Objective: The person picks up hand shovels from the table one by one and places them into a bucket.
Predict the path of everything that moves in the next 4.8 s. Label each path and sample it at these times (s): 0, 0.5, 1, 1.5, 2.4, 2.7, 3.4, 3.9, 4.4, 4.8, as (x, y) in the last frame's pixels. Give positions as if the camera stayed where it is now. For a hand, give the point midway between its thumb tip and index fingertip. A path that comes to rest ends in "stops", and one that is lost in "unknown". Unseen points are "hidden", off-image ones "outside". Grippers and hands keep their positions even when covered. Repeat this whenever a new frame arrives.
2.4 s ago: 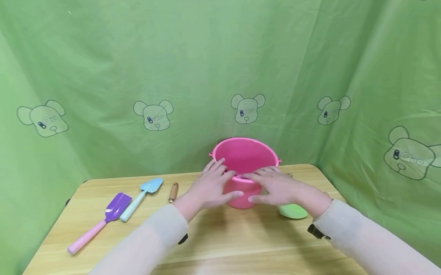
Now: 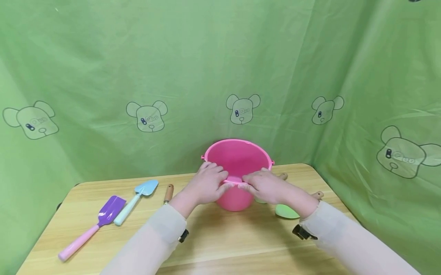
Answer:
pink plastic bucket: (237, 174) (234, 175) (231, 176) (229, 176) (222, 178) (220, 178) (214, 179) (209, 180) stops
left hand: (240, 183) (237, 185) (234, 186) (232, 187) (224, 189) (222, 189) (216, 190) (211, 192) stops
right hand: (254, 188) (250, 190) (248, 190) (246, 191) (240, 192) (237, 192) (231, 193) (227, 194) stops

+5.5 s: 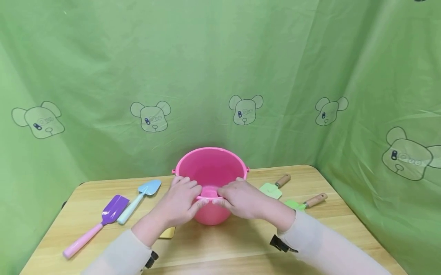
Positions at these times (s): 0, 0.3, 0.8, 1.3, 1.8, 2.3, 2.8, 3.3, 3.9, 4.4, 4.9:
left hand: (213, 199) (214, 202) (215, 207) (216, 209) (216, 210) (215, 211) (214, 208) (209, 196) (189, 187) (167, 188) (143, 192)
right hand: (230, 202) (231, 205) (233, 209) (234, 212) stops

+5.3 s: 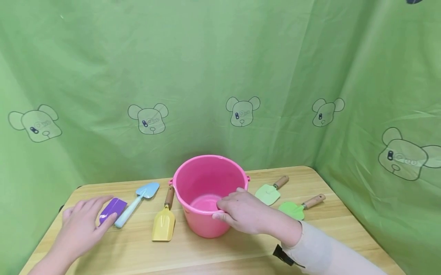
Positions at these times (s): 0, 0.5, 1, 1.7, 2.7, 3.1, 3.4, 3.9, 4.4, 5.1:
left hand: (129, 203) (119, 210) (111, 217) (109, 226) (108, 232) (104, 236) (101, 237) (99, 238) (97, 237) (94, 234)

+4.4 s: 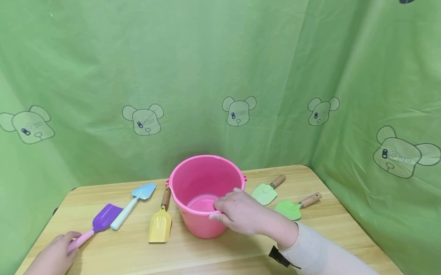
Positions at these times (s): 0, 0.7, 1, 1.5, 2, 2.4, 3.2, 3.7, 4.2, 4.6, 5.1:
purple shovel with pink handle: (93, 231) (90, 231) (88, 230) (83, 224) (83, 220) (83, 218) (87, 211) (89, 210) (91, 208) (86, 204) (92, 198)
left hand: (92, 240) (89, 237) (87, 234) (82, 222) (83, 210) (85, 200) (95, 187) (99, 185) (99, 185) (96, 181) (100, 174)

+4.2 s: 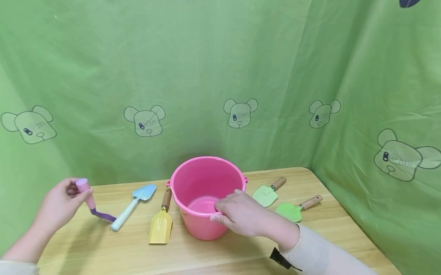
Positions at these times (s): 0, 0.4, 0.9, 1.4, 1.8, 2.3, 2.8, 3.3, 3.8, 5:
purple shovel with pink handle: (92, 209) (88, 205) (94, 199) (103, 188) (113, 184) (119, 177) (126, 172) (138, 163) (154, 154) (182, 174)
left hand: (100, 186) (97, 182) (102, 175) (112, 162) (122, 158) (129, 151) (134, 144) (146, 136) (160, 127) (192, 151)

